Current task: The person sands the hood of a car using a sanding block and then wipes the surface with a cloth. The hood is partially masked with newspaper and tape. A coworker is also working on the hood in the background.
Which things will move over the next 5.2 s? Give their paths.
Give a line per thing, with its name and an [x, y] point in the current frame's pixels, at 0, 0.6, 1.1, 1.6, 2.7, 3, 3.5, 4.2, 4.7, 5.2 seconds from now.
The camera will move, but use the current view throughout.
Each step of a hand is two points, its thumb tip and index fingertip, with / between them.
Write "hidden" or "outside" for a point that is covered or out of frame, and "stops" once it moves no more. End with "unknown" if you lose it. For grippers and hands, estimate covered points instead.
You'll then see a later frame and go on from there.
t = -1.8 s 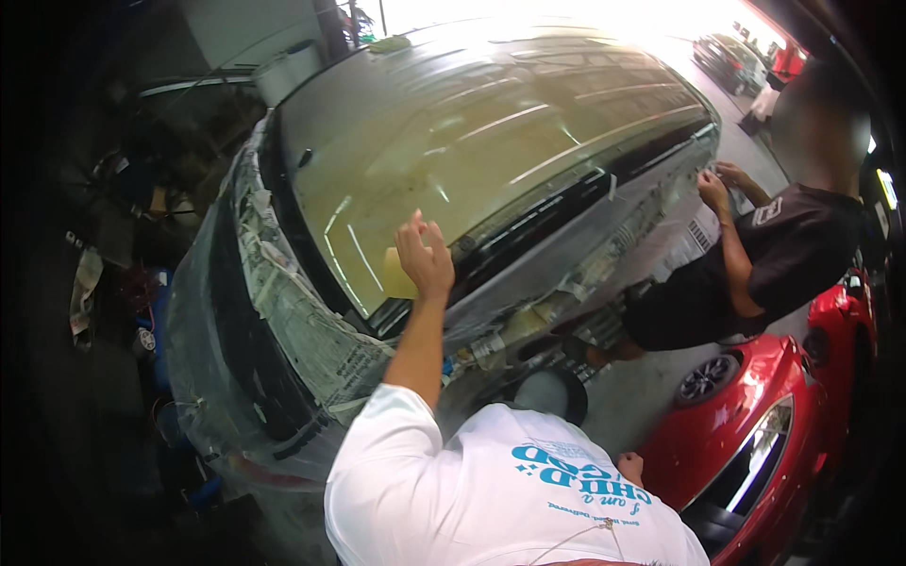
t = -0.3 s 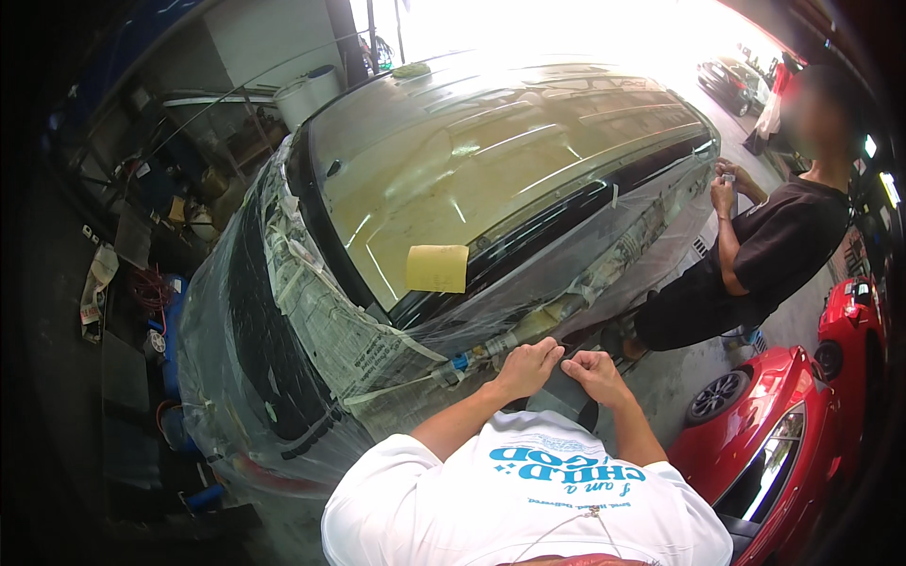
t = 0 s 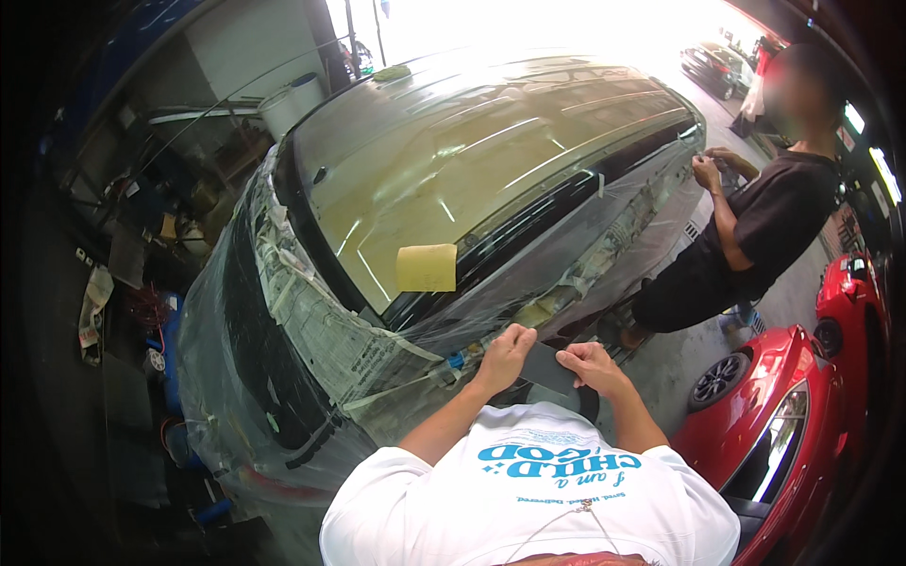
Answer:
dark gray sandpaper sanding block: [548, 368] [548, 367] [556, 367] [540, 342] [481, 359] [484, 364] [480, 369] [495, 358] [481, 376] [471, 374]
left hand: [530, 331]/[528, 341] [525, 339]/[521, 347] [536, 337]/[529, 345] [513, 312]/[543, 308] [460, 319]/[480, 327] [470, 326]/[485, 338] [496, 366]/[494, 375] [512, 353]/[514, 362] [494, 352]/[495, 359] [490, 360]/[487, 365]
right hand: [558, 355]/[563, 371] [566, 350]/[569, 368] [572, 351]/[574, 366] [565, 343]/[557, 364] [548, 373]/[545, 374] [562, 376]/[557, 379] [596, 421]/[602, 423] [604, 419]/[605, 421] [603, 411]/[604, 413] [581, 459]/[580, 461]

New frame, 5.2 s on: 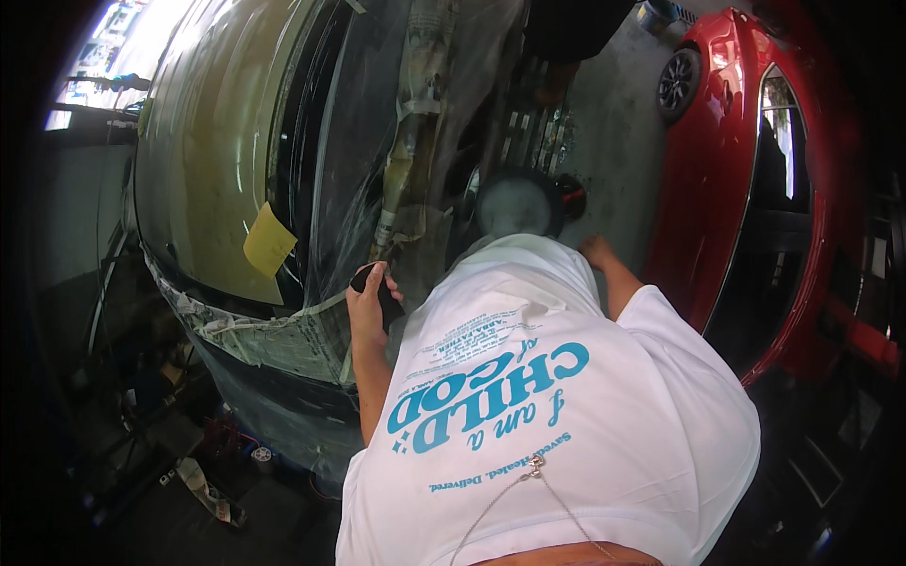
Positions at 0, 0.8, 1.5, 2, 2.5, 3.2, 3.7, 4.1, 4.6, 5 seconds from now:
dark gray sandpaper sanding block: [377, 290] [373, 248] [392, 219] [451, 169] hidden hidden hidden [547, 130] [522, 162] [537, 166]
left hand: [379, 264]/[385, 266] [377, 227]/[397, 237] [386, 201]/[410, 200] [393, 175]/[378, 167] outside [358, 238]/[354, 232] [274, 239]/[266, 256] [274, 247]/[268, 255] stops
right hand: [578, 247]/[580, 246] [586, 207]/[584, 207] [573, 192]/[572, 190] [445, 186]/[441, 183] [539, 175]/[547, 169] [582, 170]/[591, 166] [570, 143]/[579, 135] [563, 142]/[567, 139] [532, 168]/[532, 166] [547, 175]/[546, 171]

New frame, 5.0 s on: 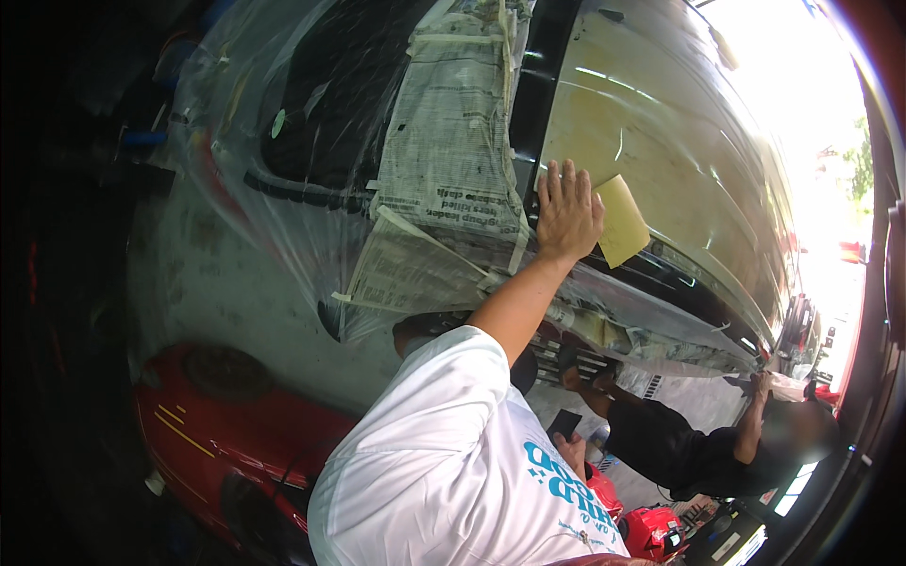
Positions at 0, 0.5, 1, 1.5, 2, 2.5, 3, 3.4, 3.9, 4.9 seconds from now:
dark gray sandpaper sanding block: [563, 426] [556, 431] [553, 426] [598, 387] [573, 354] [583, 325] [594, 211] [572, 179] [563, 176] [540, 177]
left hand: [595, 198]/[579, 169] [595, 199]/[582, 173] [593, 195]/[579, 170] [617, 277]/[607, 251] [571, 327]/[573, 306] [466, 201]/[444, 184] [403, 159]/[374, 163] [400, 161]/[371, 168] unknown
right hand: [558, 434]/[558, 431] [549, 437]/[549, 436] [545, 435]/[545, 435] [591, 394]/[629, 375] [550, 375]/[600, 330] [572, 332]/[563, 320] [582, 207]/[585, 198] [564, 171]/[587, 157] [550, 159]/[576, 166] [540, 159]/[564, 159]

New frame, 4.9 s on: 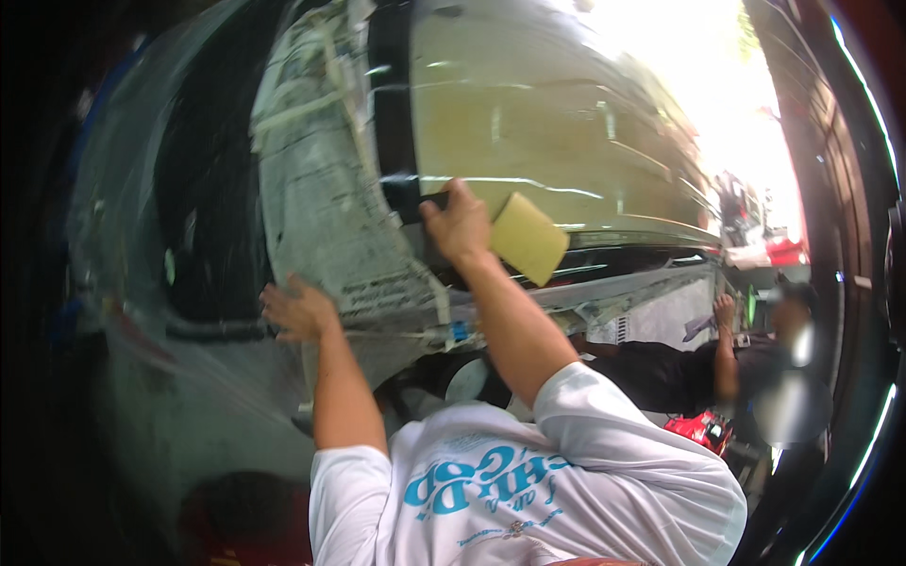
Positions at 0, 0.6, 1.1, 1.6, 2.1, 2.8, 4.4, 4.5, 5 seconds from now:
dark gray sandpaper sanding block: [432, 224] [448, 222] [445, 190] [448, 164] [449, 158] [444, 182] [440, 108] [444, 70] [443, 61]
right hand: [424, 207]/[448, 194] [433, 201]/[455, 190] [429, 167]/[448, 157] [430, 142]/[451, 134] [432, 141]/[452, 136] [428, 158]/[449, 148] [420, 94]/[439, 85] [426, 59]/[443, 56] [424, 50]/[441, 48]

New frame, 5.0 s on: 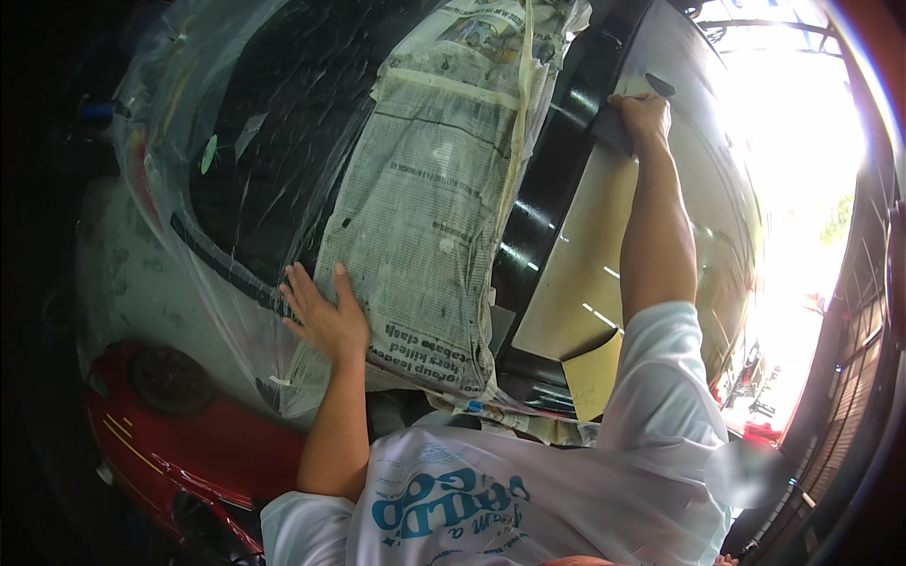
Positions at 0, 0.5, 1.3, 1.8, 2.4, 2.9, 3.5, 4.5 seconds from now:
dark gray sandpaper sanding block: [617, 125] [626, 103] [616, 121] [622, 117] [640, 78] [644, 71] [644, 77] [645, 86]
right hand: [607, 100]/[622, 108] [614, 83]/[628, 91] [611, 92]/[625, 94] [613, 85]/[627, 92] [630, 61]/[644, 68] [636, 57]/[646, 62] [632, 63]/[643, 65] [632, 67]/[643, 69]

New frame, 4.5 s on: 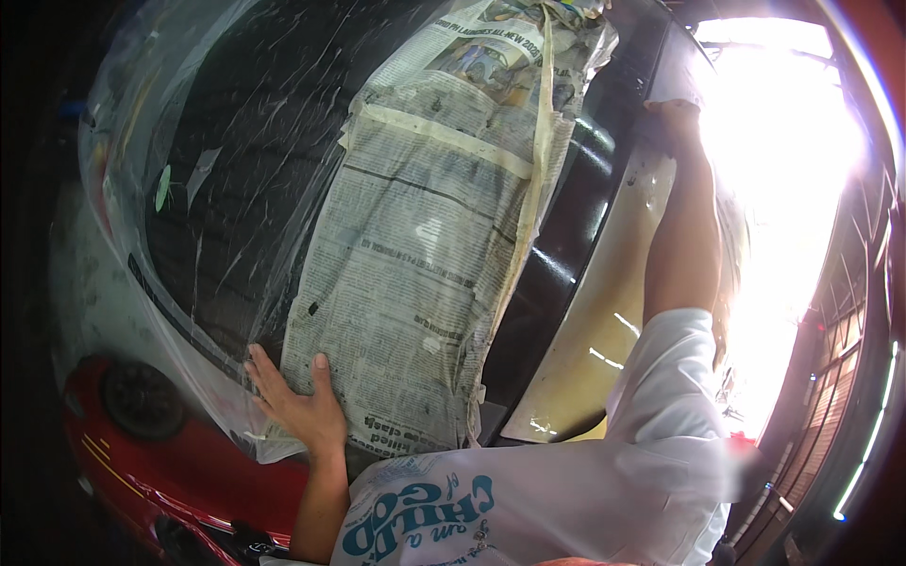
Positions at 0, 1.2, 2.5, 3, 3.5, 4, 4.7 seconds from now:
dark gray sandpaper sanding block: [655, 127] [621, 198] [569, 324] [551, 368] [525, 414] [518, 429] [601, 519]
left hand: [319, 358]/[255, 349] [323, 345]/[256, 338] [324, 333]/[254, 327] unknown
right hand: [645, 106]/[656, 108] [614, 167]/[625, 171] [556, 299]/[570, 290] [540, 344]/[556, 333] [513, 396]/[529, 385] [504, 416]/[519, 401] [596, 507]/[604, 498]

